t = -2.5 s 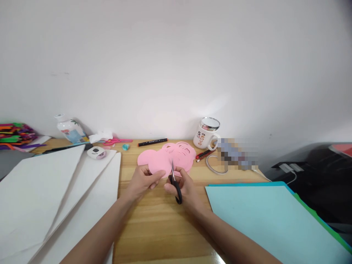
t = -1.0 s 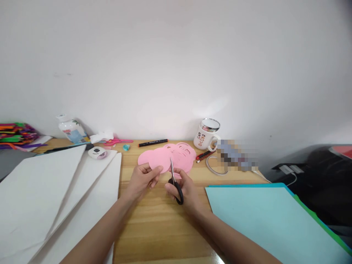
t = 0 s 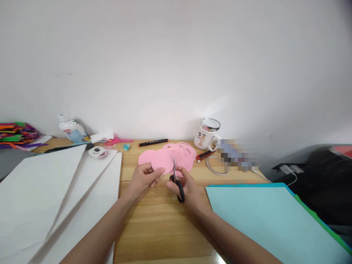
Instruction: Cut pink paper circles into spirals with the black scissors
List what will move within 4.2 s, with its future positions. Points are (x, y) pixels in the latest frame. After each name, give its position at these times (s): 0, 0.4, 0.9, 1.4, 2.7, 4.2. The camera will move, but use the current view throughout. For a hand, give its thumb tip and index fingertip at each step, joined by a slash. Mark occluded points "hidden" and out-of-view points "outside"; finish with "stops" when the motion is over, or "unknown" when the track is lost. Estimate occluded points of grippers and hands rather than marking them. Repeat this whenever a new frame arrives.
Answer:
right hand: (166, 185)/(172, 172) (166, 184)/(172, 172) (166, 184)/(172, 172) (166, 185)/(173, 173) (166, 184)/(172, 172) (164, 186)/(172, 182)

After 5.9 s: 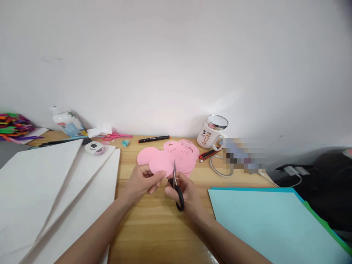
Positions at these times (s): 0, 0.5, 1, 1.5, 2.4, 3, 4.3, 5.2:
left hand: (166, 173)/(160, 182) (165, 171)/(156, 182) (165, 170)/(159, 179) (167, 172)/(162, 180) (165, 171)/(158, 179) (163, 169)/(156, 179) (168, 176)/(160, 190) (167, 172)/(158, 186)

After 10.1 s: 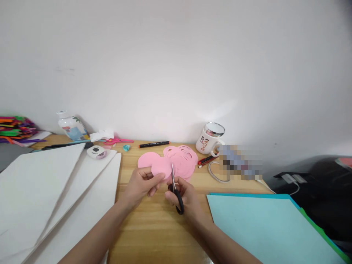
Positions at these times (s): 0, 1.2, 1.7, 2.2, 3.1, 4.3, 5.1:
left hand: (165, 175)/(158, 183) (161, 170)/(155, 181) (165, 175)/(160, 185) (165, 174)/(158, 184) (160, 168)/(155, 180) (166, 176)/(159, 184) (163, 173)/(154, 183)

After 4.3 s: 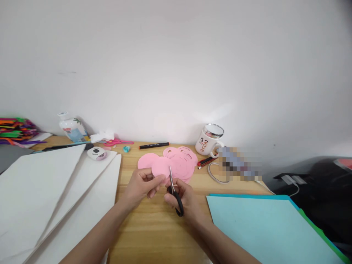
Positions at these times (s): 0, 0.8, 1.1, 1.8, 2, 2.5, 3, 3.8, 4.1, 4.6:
left hand: (166, 177)/(159, 185) (163, 174)/(154, 184) (161, 170)/(156, 183) (166, 177)/(162, 187) (167, 177)/(162, 186) (166, 177)/(160, 187) (166, 176)/(159, 188) (166, 176)/(159, 189) (164, 175)/(157, 188) (162, 172)/(155, 185)

